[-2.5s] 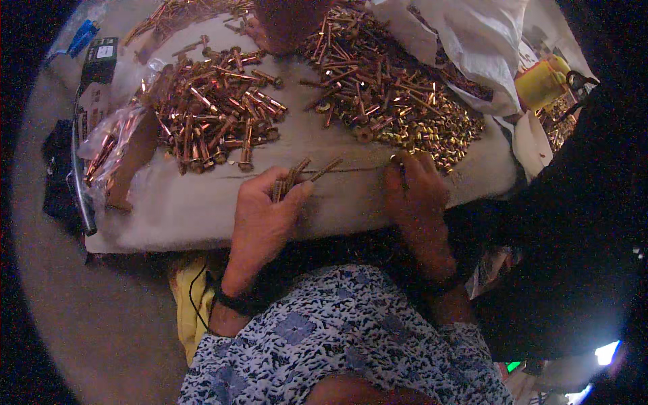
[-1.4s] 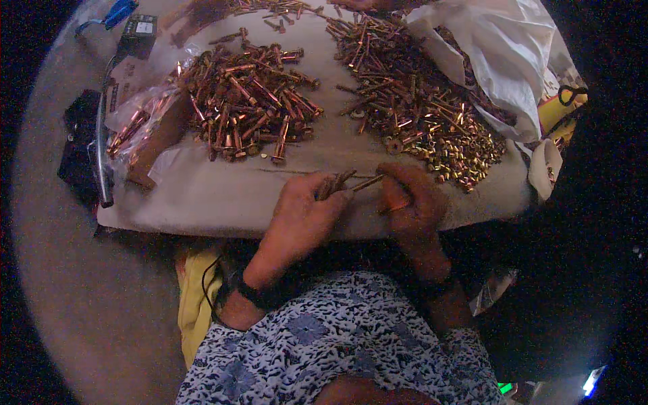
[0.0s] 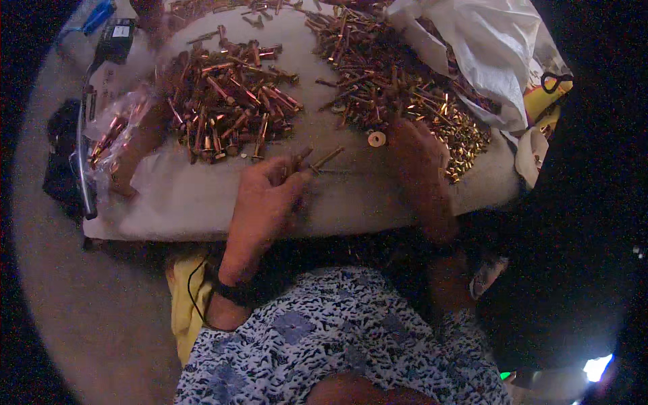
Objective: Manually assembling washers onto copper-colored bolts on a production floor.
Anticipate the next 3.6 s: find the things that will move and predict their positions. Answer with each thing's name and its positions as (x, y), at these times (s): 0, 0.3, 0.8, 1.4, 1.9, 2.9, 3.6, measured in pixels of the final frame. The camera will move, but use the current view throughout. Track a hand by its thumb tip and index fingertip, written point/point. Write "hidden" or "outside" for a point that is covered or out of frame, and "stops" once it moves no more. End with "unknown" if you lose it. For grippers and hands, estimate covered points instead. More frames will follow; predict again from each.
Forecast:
bunch of copper-colored bolts: (298, 162) (297, 168) (298, 170) (311, 173) (310, 174) (320, 177) (301, 173)
copper-colored bolt: (327, 159) (333, 161) (334, 162) (344, 169) (344, 167) (347, 180) (338, 168)
left hand: (306, 173)/(302, 184) (310, 175)/(307, 177) (312, 177)/(308, 178) (321, 182)/(315, 172) (322, 181)/(315, 176) (334, 182)/(326, 176) (320, 179)/(317, 190)
right hand: (395, 129)/(394, 119) (397, 136)/(401, 128) (392, 141)/(398, 130) (399, 147)/(403, 131) (395, 153)/(393, 136) (361, 176)/(360, 171) (358, 137)/(362, 130)

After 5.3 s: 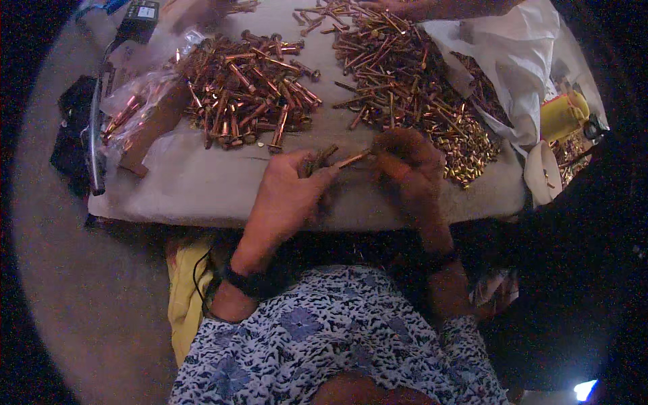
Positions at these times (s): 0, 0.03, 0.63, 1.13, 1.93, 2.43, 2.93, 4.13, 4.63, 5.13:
bunch of copper-colored bolts: (317, 161) (320, 161) (322, 165) (322, 165) (324, 164) (327, 165) (323, 164) (330, 170) (329, 167) (324, 170)
copper-colored bolt: (351, 161) (352, 162) (353, 167) (357, 164) (355, 165) (357, 167) (357, 162) (364, 168) (361, 168) (358, 169)
left hand: (334, 169)/(332, 168) (334, 169)/(333, 168) (334, 173)/(328, 168) (335, 171)/(330, 174) (336, 172)/(329, 160) (338, 171)/(330, 160) (337, 174)/(333, 161) (342, 176)/(335, 165) stops
right hand: (380, 158)/(380, 140) (380, 159)/(379, 141) (376, 157)/(375, 150) (382, 154)/(377, 150) (375, 163)/(375, 154) (380, 158)/(379, 156) (388, 151)/(387, 147) (392, 161)/(394, 165) (387, 158)/(389, 158) (384, 164)/(386, 163)

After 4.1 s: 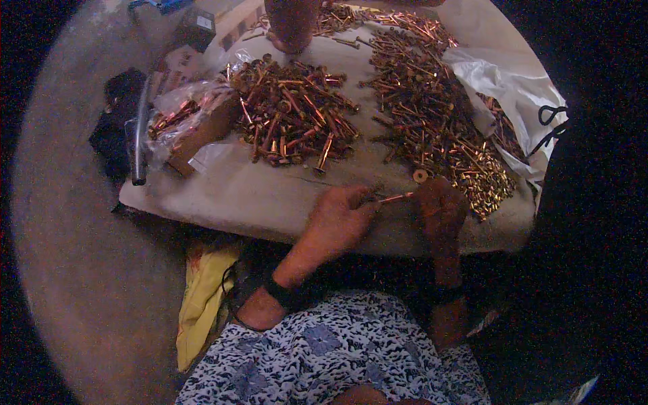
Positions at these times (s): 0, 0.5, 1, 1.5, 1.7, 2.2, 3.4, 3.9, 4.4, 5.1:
bunch of copper-colored bolts: (363, 197) (363, 195) (359, 197) (363, 198) (362, 194) (367, 195) (312, 175) (337, 191) (360, 204) (363, 208)
copper-colored bolt: (394, 198) (392, 198) (389, 198) (393, 201) (392, 197) (397, 197) (239, 154) stops
copper-colored bolt: hidden hidden hidden hidden hidden hidden hidden (357, 182) (381, 197) (385, 202)
left hand: (375, 204)/(368, 194) (372, 206)/(367, 195) (374, 208)/(372, 202) (373, 207)/(368, 205) (376, 204)/(372, 202) (380, 205)/(372, 201) (332, 166)/(326, 170) (362, 192)/(355, 194) (378, 203)/(372, 206) (387, 209)/(390, 206)
right hand: (419, 194)/(420, 198) (416, 191)/(417, 191) (413, 196)/(414, 196) (416, 193)/(416, 187) (414, 191)/(414, 185) (411, 192)/(413, 185) (452, 184)/(449, 181) (412, 177)/(422, 174) (405, 192)/(404, 188) (401, 204)/(398, 198)

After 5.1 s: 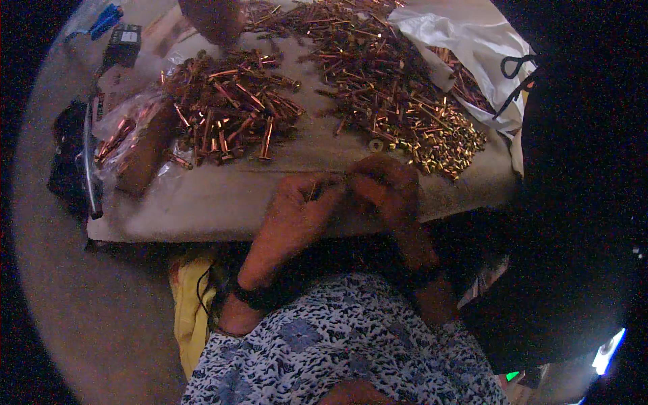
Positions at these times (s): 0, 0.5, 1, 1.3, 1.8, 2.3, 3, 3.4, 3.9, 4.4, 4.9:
bunch of copper-colored bolts: (315, 189) (299, 181) (268, 166) (269, 166) (285, 174) (292, 173) (303, 176) (303, 176) (306, 179) (298, 175) (297, 175)
copper-colored bolt: (338, 179) (332, 171) (305, 143) (308, 143) (326, 157) (331, 158) (335, 169) (335, 169) (338, 179) (338, 166) (337, 167)
copper-colored sleeve tube: hidden hidden hidden hidden hidden (377, 150) (365, 159) (361, 158) hidden hidden hidden
left hand: (341, 187)/(345, 182) (324, 181)/(318, 180) (293, 159)/(298, 170) (294, 157)/(300, 169) (308, 171)/(309, 181) (312, 172)/(310, 180) (317, 178)/(310, 173) (315, 177)/(305, 174) (324, 178)/(320, 178) (318, 174)/(315, 178) (318, 176)/(317, 179)
right hand: (359, 177)/(356, 170) (375, 157)/(370, 153) (396, 139)/(394, 135) (377, 147)/(384, 137) (384, 146)/(389, 134) (394, 152)/(389, 139) (390, 158)/(388, 141) (385, 162)/(382, 142) (351, 176)/(349, 171) (407, 151)/(405, 143) (391, 148)/(396, 142)

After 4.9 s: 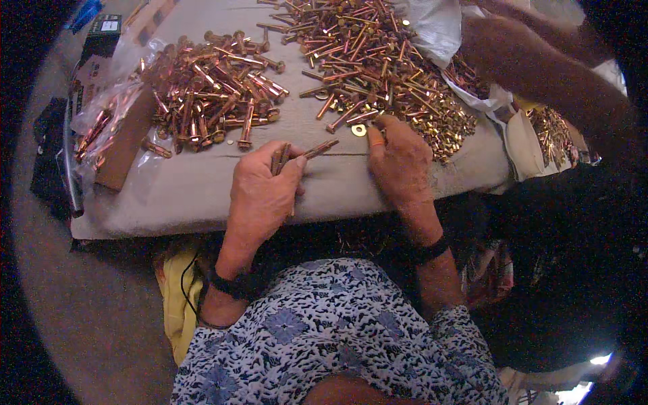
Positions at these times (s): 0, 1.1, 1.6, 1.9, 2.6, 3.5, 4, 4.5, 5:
bunch of copper-colored bolts: (279, 159) (282, 158) (275, 160) (278, 160) (315, 168) (317, 169) (317, 167) (317, 168) (308, 159)
copper-colored bolt: (320, 150) (320, 148) (314, 148) (315, 151) (351, 166) (352, 166) (355, 168) (352, 167) (350, 161)
left hand: (301, 160)/(300, 163) (301, 160)/(299, 162) (296, 160)/(294, 164) (298, 162)/(295, 164) (330, 174)/(326, 176) (332, 171)/(327, 166) (333, 175)/(329, 181) (332, 174)/(328, 175) (331, 169)/(329, 173)
right hand: (376, 131)/(382, 124) (365, 122)/(370, 115) (409, 133)/(409, 124) (381, 142)/(387, 138) (384, 162)/(383, 153) (374, 159)/(374, 161) (376, 171)/(371, 163) (373, 162)/(371, 162) (373, 160)/(365, 151)

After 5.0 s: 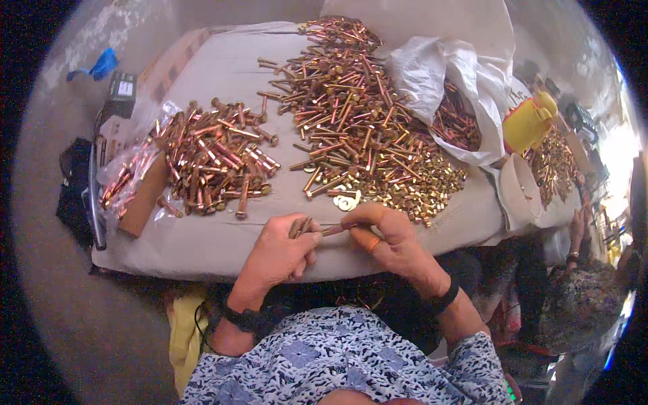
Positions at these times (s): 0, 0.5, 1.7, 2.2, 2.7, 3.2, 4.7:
bunch of copper-colored bolts: (300, 227) (309, 207) (334, 212) stops
copper-colored bolt: (334, 230) (346, 205) (368, 214) (367, 209) (367, 205) (363, 210) (365, 212)
small brass nut: (348, 226) (360, 201) (381, 210) stops
left hand: (319, 235)/(318, 238) (331, 211)/(330, 212) (354, 219)/(352, 219) stops
right hand: (354, 229)/(347, 222) (367, 199)/(363, 192) (382, 202)/(386, 209) (383, 206)/(383, 201) (402, 183)/(387, 186) (379, 204)/(378, 199) (383, 210)/(387, 201)

